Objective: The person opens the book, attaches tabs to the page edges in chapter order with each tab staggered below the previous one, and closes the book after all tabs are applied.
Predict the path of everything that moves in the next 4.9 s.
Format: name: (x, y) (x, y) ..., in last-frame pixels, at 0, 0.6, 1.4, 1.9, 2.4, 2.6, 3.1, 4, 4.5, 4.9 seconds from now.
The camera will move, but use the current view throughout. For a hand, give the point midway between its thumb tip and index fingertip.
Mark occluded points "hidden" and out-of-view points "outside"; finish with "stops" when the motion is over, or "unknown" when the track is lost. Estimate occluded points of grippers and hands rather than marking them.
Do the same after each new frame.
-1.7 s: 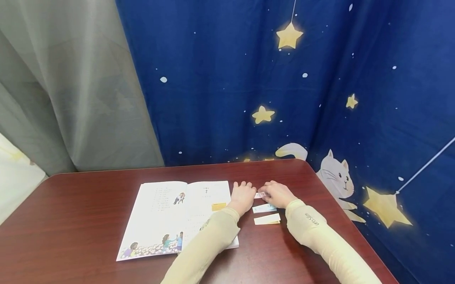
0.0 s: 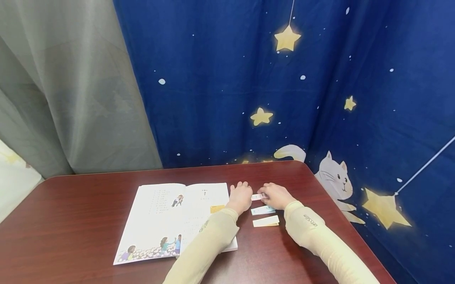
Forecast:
pink sticky tab pad: (259, 196) (259, 197) (239, 196) (227, 201) (227, 204) (226, 204) (224, 205) (222, 208) stops
left hand: (246, 197) (247, 196) (226, 198) (211, 202) (211, 205) (211, 207) (209, 208) stops
right hand: (256, 198) (259, 198) (241, 196) (230, 202) stops

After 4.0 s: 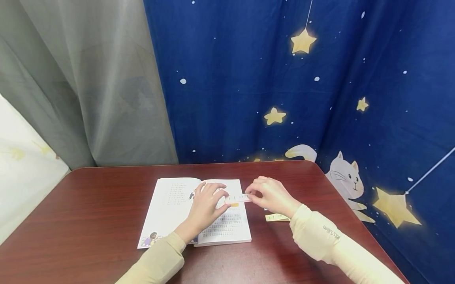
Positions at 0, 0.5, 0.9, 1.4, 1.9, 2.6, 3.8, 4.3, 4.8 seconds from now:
pink sticky tab pad: (238, 199) (237, 200) (238, 200) (244, 197) (258, 194) (269, 189) (277, 194) stops
single pink sticky tab: hidden hidden (238, 198) (247, 192) (260, 190) (278, 191) (287, 190) (283, 192) (277, 189)
left hand: (225, 201) (225, 202) (224, 201) (232, 198) (244, 194) (257, 190) (265, 195) (264, 193) (250, 187)
right hand: (243, 197) (243, 199) (245, 196) (256, 190) (268, 187) (284, 187) (293, 187) (291, 187) (283, 185)

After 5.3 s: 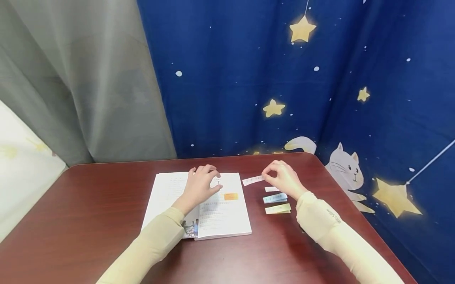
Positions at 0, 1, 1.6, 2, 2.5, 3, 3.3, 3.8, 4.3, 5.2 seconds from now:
single pink sticky tab: (253, 180) (245, 180) (247, 184) (248, 185) stops
left hand: (217, 183) (224, 183) (229, 188) (232, 191) (233, 192) (234, 194) (234, 195) (234, 199) stops
right hand: (259, 177) (250, 178) (253, 182) (253, 183) (253, 185) (254, 185) (254, 186) (255, 186) (255, 186) (243, 192)

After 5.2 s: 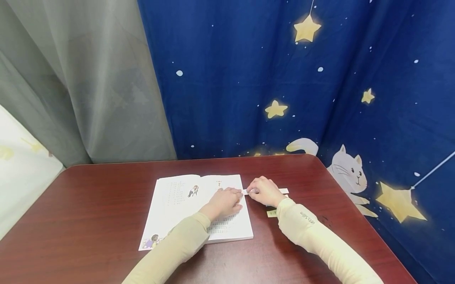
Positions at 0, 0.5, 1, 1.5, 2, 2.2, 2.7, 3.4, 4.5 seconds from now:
single pink sticky tab: (250, 191) (251, 192) (252, 192) (252, 192) (252, 192) (252, 192) (252, 192) (248, 194) (149, 179)
left hand: (238, 201) (231, 207) (204, 216) (207, 232) (206, 233) (206, 231) (205, 230) (203, 232) (180, 217)
right hand: (245, 194) (250, 191) (245, 199) (236, 221) (235, 232) (235, 232) (237, 233) stops

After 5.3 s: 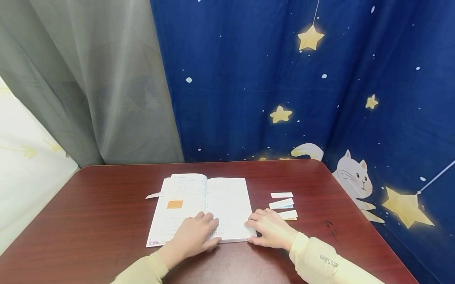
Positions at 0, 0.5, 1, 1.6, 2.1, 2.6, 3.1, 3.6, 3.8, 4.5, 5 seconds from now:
left hand: (214, 231) (218, 233) (216, 232) (214, 227) (210, 227) (203, 220) (197, 215) (187, 210) (187, 210) (186, 223) (184, 228)
right hand: (243, 234) (244, 233) (245, 234) (245, 233) (246, 234) (246, 232) (246, 233) (245, 232) (245, 231) (243, 229) (231, 219)

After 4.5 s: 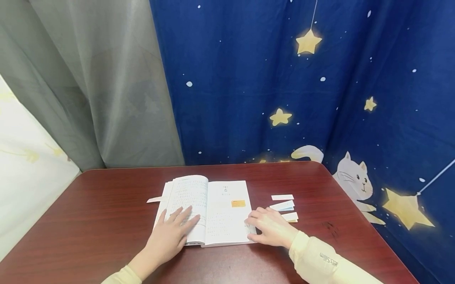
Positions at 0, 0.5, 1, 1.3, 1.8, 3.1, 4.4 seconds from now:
left hand: (187, 225) (184, 230) (183, 231) (182, 230) (181, 230) (180, 233) (170, 237)
right hand: (243, 230) (231, 221) (208, 199) (201, 195) (197, 198) (193, 224) (193, 237)

